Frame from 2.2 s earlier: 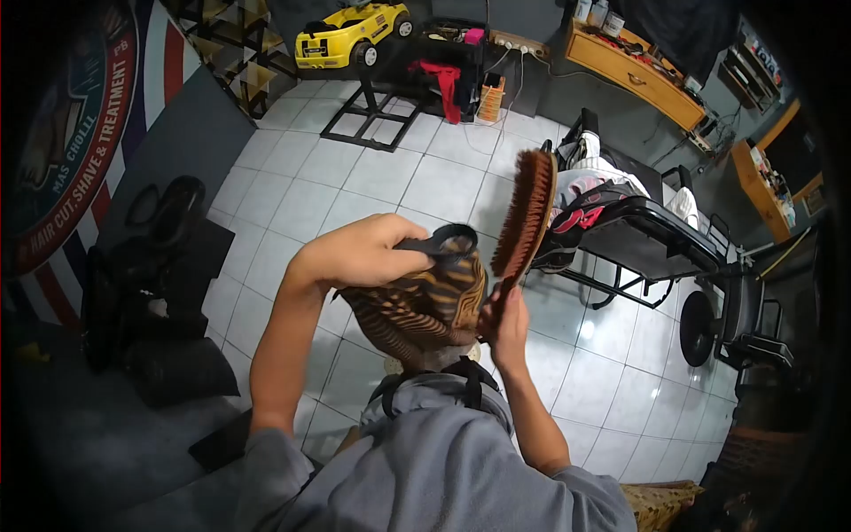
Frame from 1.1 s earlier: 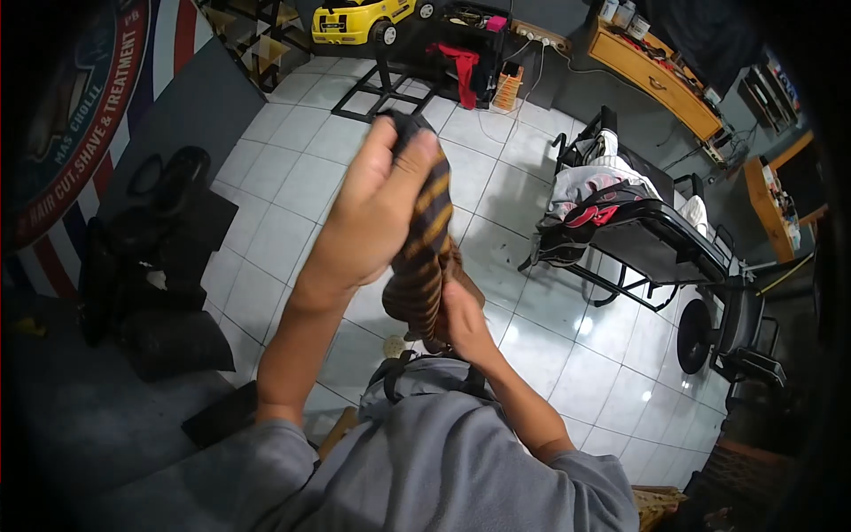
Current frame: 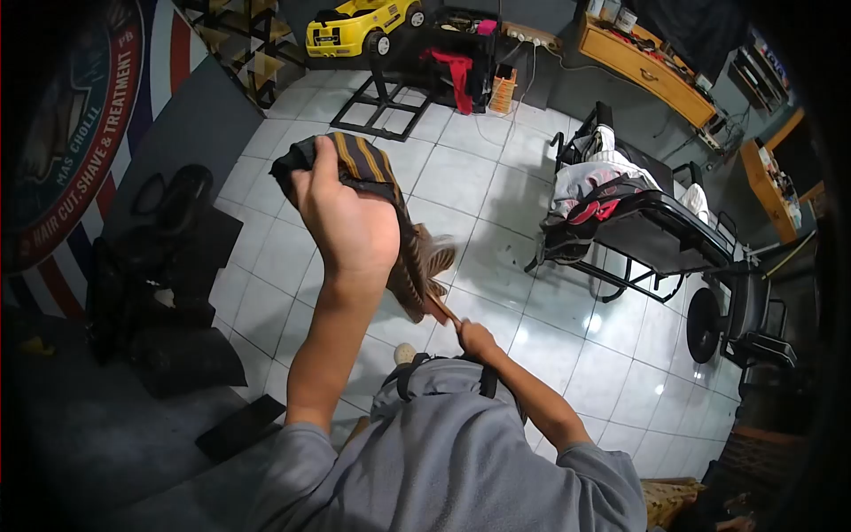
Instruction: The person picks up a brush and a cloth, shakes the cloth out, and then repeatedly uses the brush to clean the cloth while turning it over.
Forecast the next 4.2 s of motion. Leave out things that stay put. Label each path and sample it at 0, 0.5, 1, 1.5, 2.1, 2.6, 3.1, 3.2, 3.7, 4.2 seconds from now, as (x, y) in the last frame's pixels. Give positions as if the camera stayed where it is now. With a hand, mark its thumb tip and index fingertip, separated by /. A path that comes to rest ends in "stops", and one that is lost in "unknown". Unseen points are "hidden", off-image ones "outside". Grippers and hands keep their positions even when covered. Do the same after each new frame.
brown and gold striped barber cape: (406, 246) (445, 276) (387, 183) (476, 293) (465, 284) (462, 264) (476, 286) (476, 281) (462, 257) (480, 275)
wooden hand brush: (440, 310) (487, 211) (460, 309) (502, 216) (520, 282) (525, 262) (532, 236) (525, 214) (495, 328) (472, 278)
left hand: (322, 143)/(332, 146) (342, 155)/(349, 160) (359, 153)/(374, 158) (520, 195)/(513, 205) (452, 176)/(454, 182) (438, 166)/(445, 161) (449, 225)/(465, 222) (458, 236)/(476, 231) (419, 162)/(435, 155) (435, 235)/(481, 215)
right hand: (457, 322)/(464, 329) (485, 280)/(471, 286) (475, 325)/(481, 333) (506, 280)/(491, 290) (529, 313)/(520, 328) (470, 324)/(468, 319) (533, 287)/(517, 298) (521, 282)/(503, 294) (499, 340)/(504, 346) (496, 295)/(488, 313)

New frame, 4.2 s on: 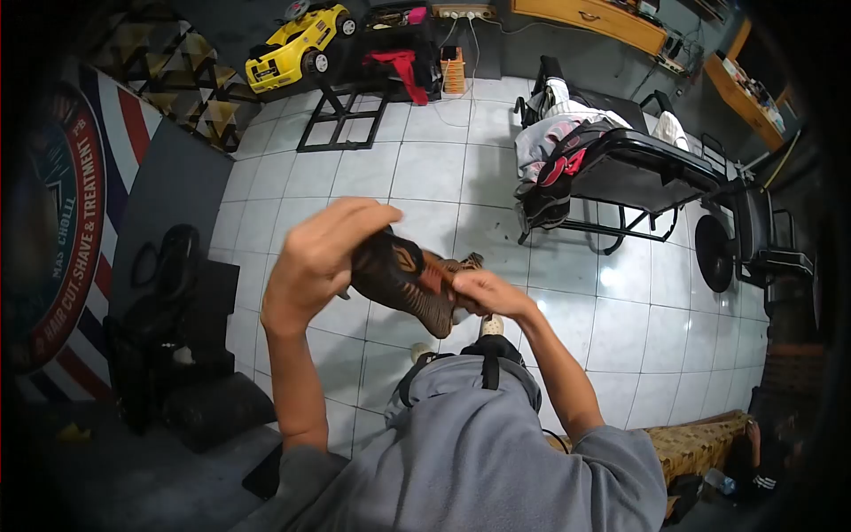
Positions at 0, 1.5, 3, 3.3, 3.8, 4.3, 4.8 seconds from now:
brown and gold striped barber cape: (399, 277) (372, 347) (432, 317) (433, 340) (343, 273) (420, 289) (431, 321)
wooden hand brush: (432, 273) (456, 223) (451, 246) (475, 317) (545, 34) (493, 337) (488, 251)
left hand: (345, 250)/(381, 218) (348, 336)/(335, 356) (374, 300)/(380, 293) (375, 387)/(381, 372) (222, 261)/(190, 258) (386, 395)/(385, 395) (362, 356)/(356, 340)
right hand: (459, 284)/(459, 303) (478, 272)/(471, 296) (488, 305)/(490, 291) (519, 355)/(522, 330) (517, 149)/(527, 129) (531, 342)/(531, 337) (523, 314)/(521, 299)

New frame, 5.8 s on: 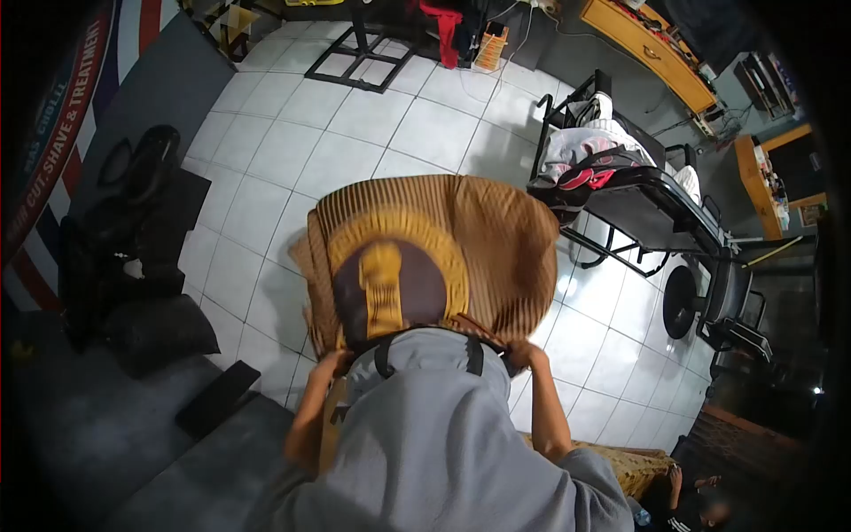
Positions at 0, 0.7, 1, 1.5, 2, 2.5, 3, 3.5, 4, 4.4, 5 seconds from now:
brown and gold striped barber cape: (428, 259) (428, 291) (411, 235) (420, 260) (433, 326) (431, 332) (427, 324) (420, 277) (422, 293) stops
wooden hand brush: (475, 331) (497, 296) (705, 258) (502, 310) (523, 328) (487, 324) (491, 316) (552, 199) (507, 282) (518, 295) (536, 232)
left hand: (340, 354)/(347, 347) (324, 293)/(324, 283) (244, 213)/(231, 182) (349, 347)/(352, 335) (322, 368)/(340, 347) (360, 338)/(360, 346) (360, 339)/(365, 346) (316, 234)/(317, 230) (332, 348)/(335, 338) (333, 356)/(335, 344) (307, 278)/(313, 265)
right hand: (509, 352)/(506, 343) (518, 302)/(518, 299) (620, 252)/(639, 231) (518, 347)/(518, 346) (548, 379)/(528, 369) (498, 355)/(496, 353) (489, 346)/(491, 348) (531, 257)/(536, 255) (523, 330)/(528, 326) (528, 338)/(531, 332) (527, 299)/(544, 290)

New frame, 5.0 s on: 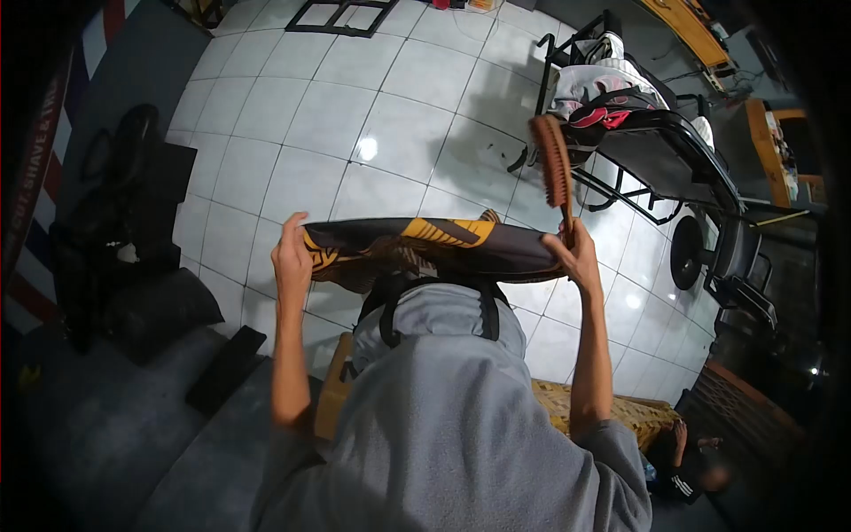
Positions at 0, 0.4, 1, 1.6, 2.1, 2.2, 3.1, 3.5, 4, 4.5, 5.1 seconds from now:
brown and gold striped barber cape: (432, 246) (420, 259) (422, 260) (423, 258) (400, 190) (403, 189) (424, 214) (432, 231) (436, 254) (442, 266) (471, 216)
wooden hand brush: (555, 170) (532, 235) (576, 246) (598, 220) (579, 81) (635, 73) (638, 183) (613, 224) (560, 268) (572, 167) (680, 152)
left hand: (299, 233)/(304, 219) (321, 314)/(320, 301) (310, 324)/(311, 314) (293, 324)/(295, 313) (219, 173)/(222, 152) (221, 187)/(222, 159) (271, 288)/(273, 267) (288, 328)/(299, 311) (313, 374)/(305, 356) (332, 226)/(330, 212) (261, 198)/(264, 189)
right hand: (547, 244)/(564, 235) (547, 286)/(550, 283) (558, 298)/(561, 288) (567, 271)/(573, 268) (618, 158)/(615, 143) (634, 157)/(632, 134) (628, 244)/(631, 244) (612, 276)/(614, 273) (574, 315)/(578, 316) (565, 213)/(554, 220) (647, 198)/(643, 202)

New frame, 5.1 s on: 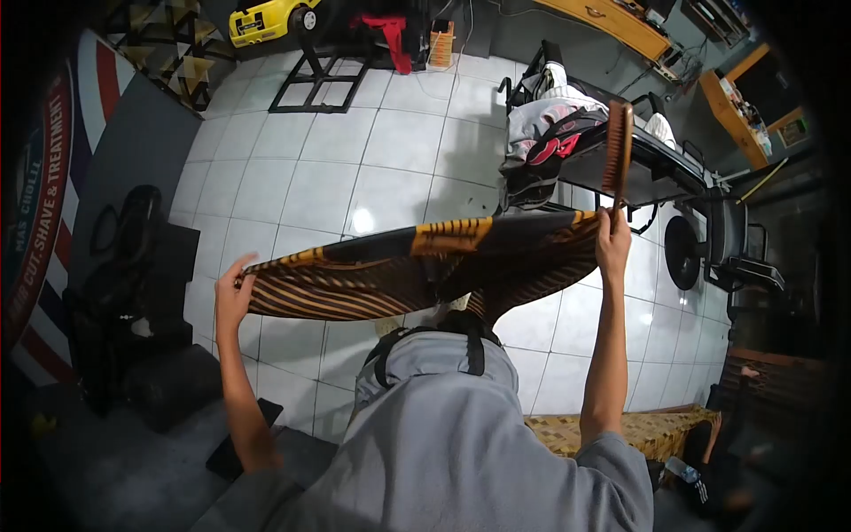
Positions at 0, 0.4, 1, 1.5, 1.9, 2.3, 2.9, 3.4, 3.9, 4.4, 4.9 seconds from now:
brown and gold striped barber cape: (432, 266) (417, 263) (425, 274) (454, 196) (416, 215) (426, 273) (418, 244) (398, 237) (404, 235) (328, 249) (384, 242)
wooden hand brush: (617, 157) (498, 239) (427, 204) (479, 249) (500, 269) (409, 184) (506, 240) (405, 252) (463, 216) (428, 285) (452, 198)
left hand: (261, 272)/(263, 264) (361, 278)/(361, 283) (426, 244)/(431, 241) (447, 149)/(447, 140) (363, 186)/(372, 170) (383, 181)/(399, 180) (347, 177)/(370, 169) (296, 172)/(313, 152) (319, 184)/(328, 169) (187, 187)/(174, 209) (263, 200)/(271, 195)
right hand: (596, 211)/(595, 216) (498, 257)/(489, 264) (454, 270)/(456, 264) (456, 266)/(455, 275) (509, 290)/(505, 308) (457, 247)/(446, 255) (507, 267)/(502, 281) (447, 287)/(453, 284) (482, 261)/(470, 281) (451, 303)/(456, 306) (468, 264)/(456, 283)

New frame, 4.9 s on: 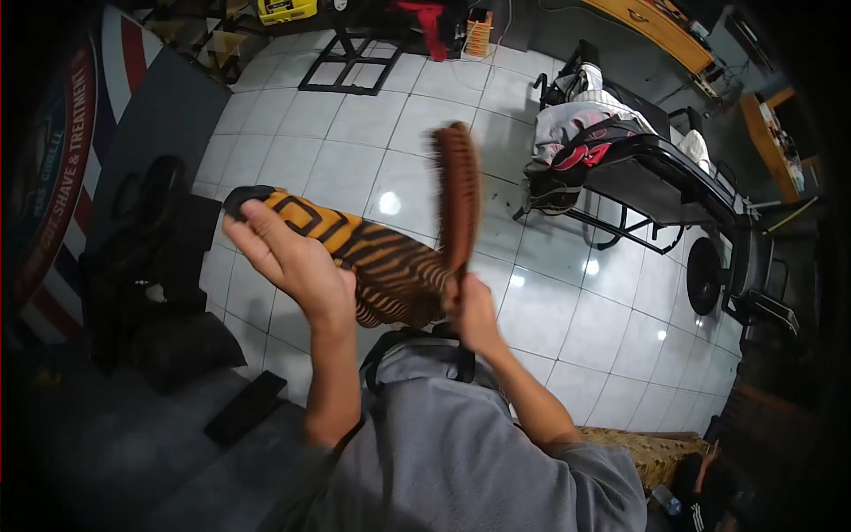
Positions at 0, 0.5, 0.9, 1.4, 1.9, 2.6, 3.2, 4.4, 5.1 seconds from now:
brown and gold striped barber cape: (366, 259) (334, 264) (412, 254) (359, 263) (464, 193) (391, 266) (323, 340) (365, 274) (342, 272)
wooden hand brush: (457, 206) (476, 308) (484, 183) (451, 178) (416, 175) (494, 244) hidden (475, 244) (478, 296)
left hand: (241, 214)/(254, 205) (162, 244)/(168, 234) (383, 166)/(399, 177) (242, 178)/(262, 165) (473, 255)/(476, 245) (313, 301)/(309, 289) (262, 352)/(262, 325) (283, 216)/(272, 202) (244, 204)/(261, 174)
right hand: (466, 278)/(453, 296) (491, 319)/(495, 327) (487, 247)/(463, 268) (491, 310)/(497, 320) (457, 256)/(441, 273) (500, 271)/(492, 291) (468, 304)/(482, 310) (489, 278)/(492, 292) (493, 309)/(498, 321)

